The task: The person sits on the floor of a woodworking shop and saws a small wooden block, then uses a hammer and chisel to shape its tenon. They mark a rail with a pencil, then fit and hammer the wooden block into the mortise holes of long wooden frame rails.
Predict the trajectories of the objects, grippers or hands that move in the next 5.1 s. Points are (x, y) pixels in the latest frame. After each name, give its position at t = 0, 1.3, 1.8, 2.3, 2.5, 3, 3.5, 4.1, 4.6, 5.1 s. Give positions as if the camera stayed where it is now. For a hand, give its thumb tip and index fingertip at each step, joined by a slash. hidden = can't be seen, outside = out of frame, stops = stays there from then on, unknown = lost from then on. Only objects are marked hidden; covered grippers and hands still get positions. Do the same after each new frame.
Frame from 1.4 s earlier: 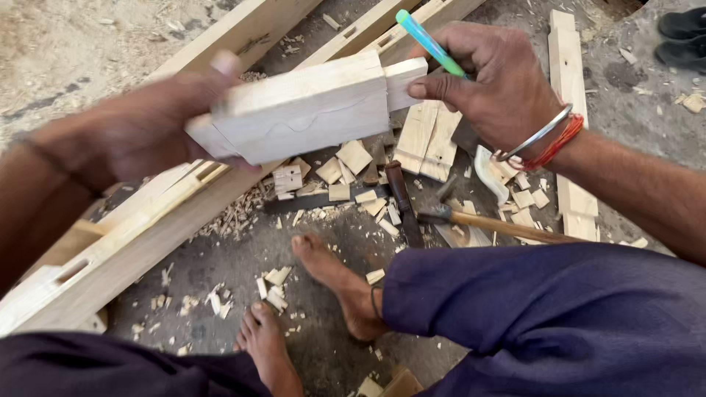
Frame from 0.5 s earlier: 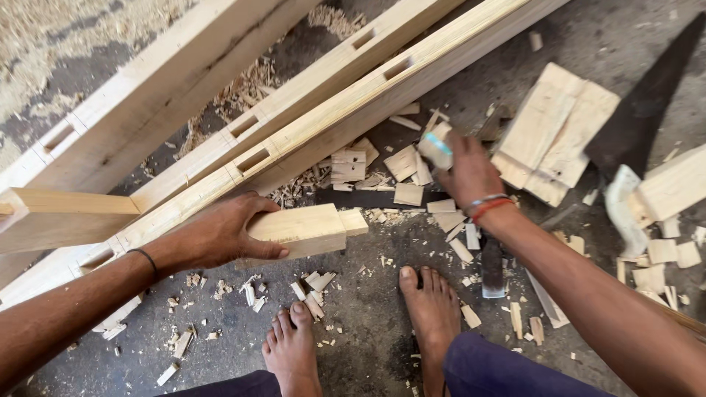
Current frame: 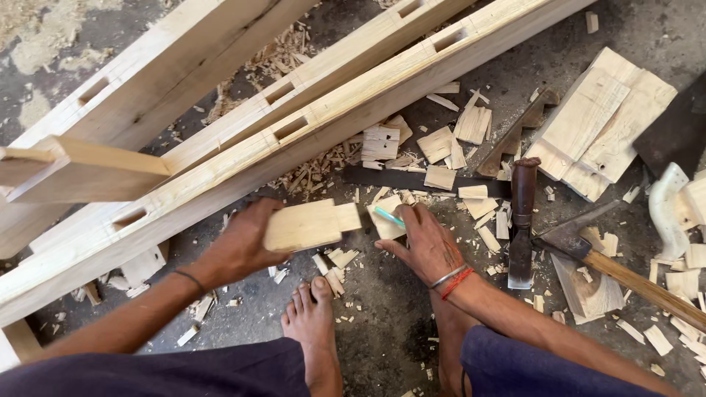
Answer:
wooden block with tenons: (303, 225) hidden hidden hidden (306, 252) (314, 220) (315, 221) (308, 227) stops
blue-green pen: (390, 217) hidden hidden hidden (489, 135) (448, 103) (402, 140) (426, 155) (433, 146) (433, 146)
wooden-handled chisel: (523, 218) (523, 218) (523, 218) (523, 218) (523, 218) (523, 218) (523, 218) (523, 218) (524, 213) (435, 104)

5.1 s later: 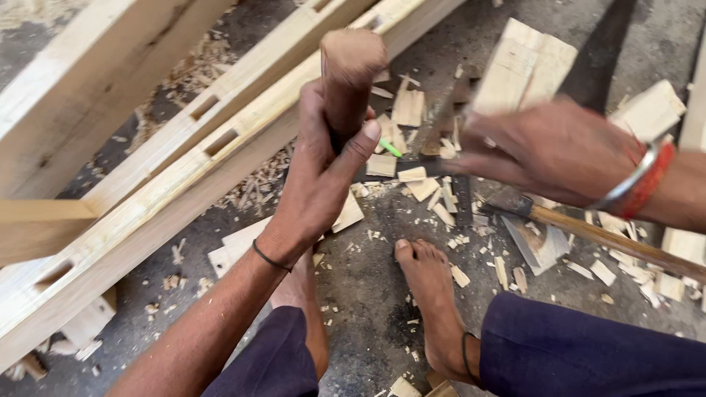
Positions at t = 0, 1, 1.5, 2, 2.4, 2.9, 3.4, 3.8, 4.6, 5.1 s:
wooden-handled chisel: (349, 94) (339, 178) (329, 173) (326, 197) (335, 191) (336, 188) (342, 186) (340, 189) (333, 189) (310, 179)
wooden-handled hammer: (568, 225) (529, 197) (495, 185) (433, 187) (492, 161) (514, 138) (499, 130) (444, 173) (480, 158) (471, 185)
left hand: (376, 125)/(356, 89) (373, 181)/(367, 170) (370, 180)/(362, 163) (373, 196)/(371, 168) (376, 191)/(373, 171) (377, 188)/(376, 170) (378, 188)/(380, 164) (374, 192)/(371, 179) (367, 199)/(359, 185) (359, 177)/(347, 154)
right hand: (479, 169)/(495, 156) (518, 200)/(540, 218) (467, 196)/(469, 158) (410, 198)/(419, 191) (441, 167)/(430, 150) (406, 167)/(406, 140) (425, 118)/(433, 150) (429, 179)/(443, 183) (390, 195)/(390, 160) (421, 195)/(420, 171)

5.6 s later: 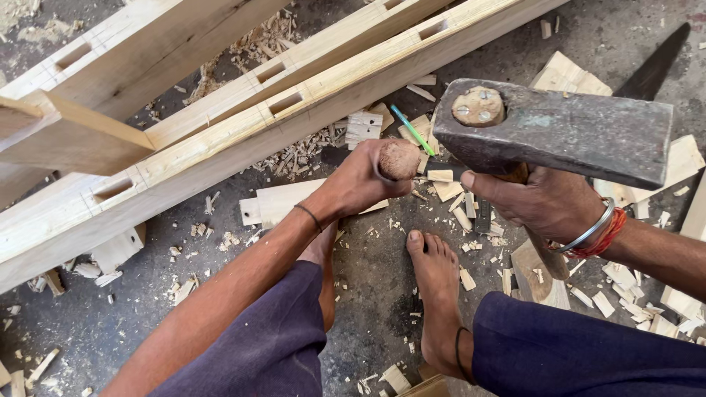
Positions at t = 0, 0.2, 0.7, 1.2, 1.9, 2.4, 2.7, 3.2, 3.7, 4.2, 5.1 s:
wooden-handled chisel: (396, 163) (396, 165) (395, 167) (387, 169) (391, 166) (394, 164) (394, 167) (374, 158) (402, 161) (404, 160) (407, 164)
wooden-handled hammer: (524, 171) (520, 173) (530, 175) (558, 120) (470, 184) (524, 172) (521, 139) (492, 165) (508, 154) (512, 158) (505, 166)
left hand: (410, 191)/(409, 174) (409, 192)/(410, 171) (408, 194)/(411, 165) (404, 194)/(407, 166) (406, 195)/(416, 167) (404, 192)/(410, 170) (407, 194)/(413, 168) (402, 177)/(396, 167) (414, 187)/(414, 170) stops
right hand: (471, 184)/(473, 168) (467, 191)/(474, 185) (475, 189)/(481, 171) (465, 174)/(458, 132) (491, 148)/(484, 136) (460, 190)/(463, 167) (458, 174)/(462, 129) (453, 193)/(457, 159) (460, 178)/(477, 190) (463, 177)/(477, 179) (456, 187)/(468, 174)

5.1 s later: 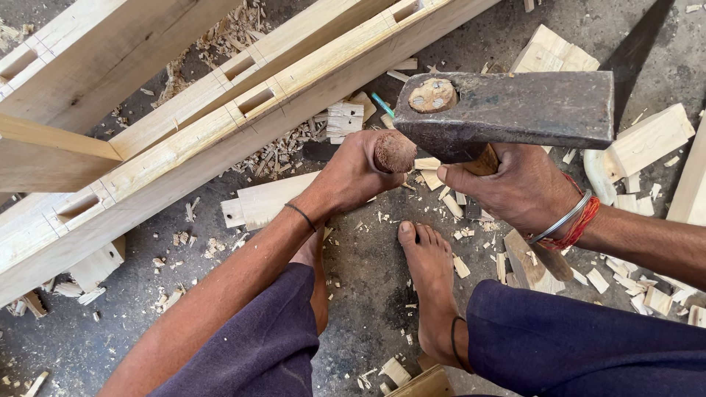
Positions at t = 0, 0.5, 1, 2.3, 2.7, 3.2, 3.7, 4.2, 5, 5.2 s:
wooden block with tenons: (279, 201) (279, 201) (279, 201) (279, 201) (279, 201) (286, 200) (305, 162) (337, 100) (332, 30) outside
wooden-handled chisel: (392, 156) (380, 160) (385, 163) (371, 124) (403, 97) (436, 150) stops
wooden-handled hammer: (491, 152) (503, 146) (466, 168) (565, 197) (551, 194) stops
left hand: (405, 182)/(402, 164) (399, 183)/(402, 159) (399, 185)/(408, 164) (395, 158)/(384, 147) (407, 95)/(412, 96) (345, 211)/(347, 173) (356, 165)/(341, 112) outside outside outside
right hand: (442, 177)/(455, 161) (448, 174)/(453, 153) (440, 192)/(441, 148) (545, 200)/(562, 210) (428, 181)/(434, 170) (477, 154)/(473, 147) (431, 143)/(426, 128) (400, 197)/(358, 140) (444, 47)/(414, 35) outside

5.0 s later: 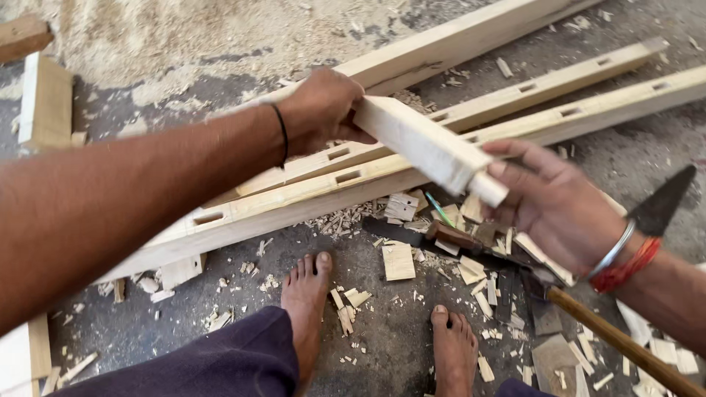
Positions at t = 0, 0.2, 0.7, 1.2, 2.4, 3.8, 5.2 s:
wooden block with tenons: (421, 143) (393, 109) (353, 99) (339, 111) (341, 133) (340, 119) (353, 154)
left hand: (360, 91)/(361, 99) (341, 67)/(338, 105) (345, 153)/(345, 132) (341, 159)/(333, 152) (332, 169)/(326, 165) (330, 111)/(312, 86) (344, 164)/(331, 131)
right hand: (493, 168)/(472, 157) (477, 95)/(456, 99) (390, 54)/(390, 74) (350, 72)/(351, 78) (349, 108)/(352, 107) (366, 176)/(368, 145) (371, 192)/(367, 171)

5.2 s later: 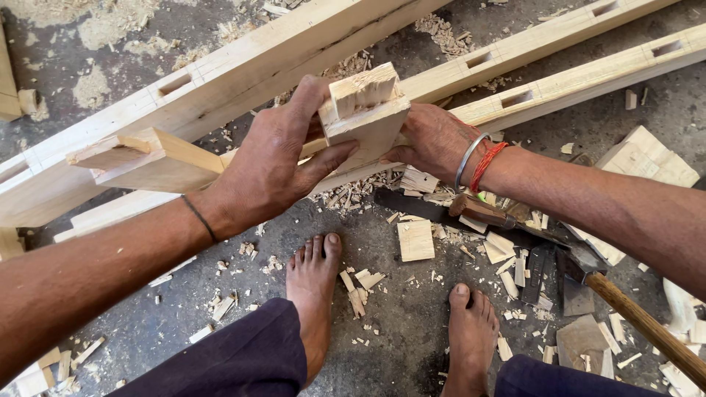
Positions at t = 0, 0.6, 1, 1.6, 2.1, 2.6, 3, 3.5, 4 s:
wooden block with tenons: (364, 127) (365, 130) (364, 132) (367, 128) (368, 125) (372, 127) (367, 127) (360, 129) (319, 31)
wooden-handled hammer: (618, 300) (618, 300) (618, 300) (613, 290) outside hidden hidden (485, 266) (453, 281)
left hand: (352, 144)/(334, 100) (351, 148)/(341, 99) (349, 171)/(345, 153) (355, 166)/(356, 143) (361, 161)/(364, 131) (362, 160)/(356, 145) (361, 161)/(358, 141) (359, 155)/(357, 136) (340, 101)/(331, 64)
right hand: (385, 161)/(380, 133) (446, 142)/(447, 121) (513, 214)/(527, 213) (598, 290)/(600, 270) (587, 198)/(577, 168) (449, 132)/(459, 132) (459, 153)/(486, 175) (486, 273)/(483, 257) (477, 309)/(455, 289)

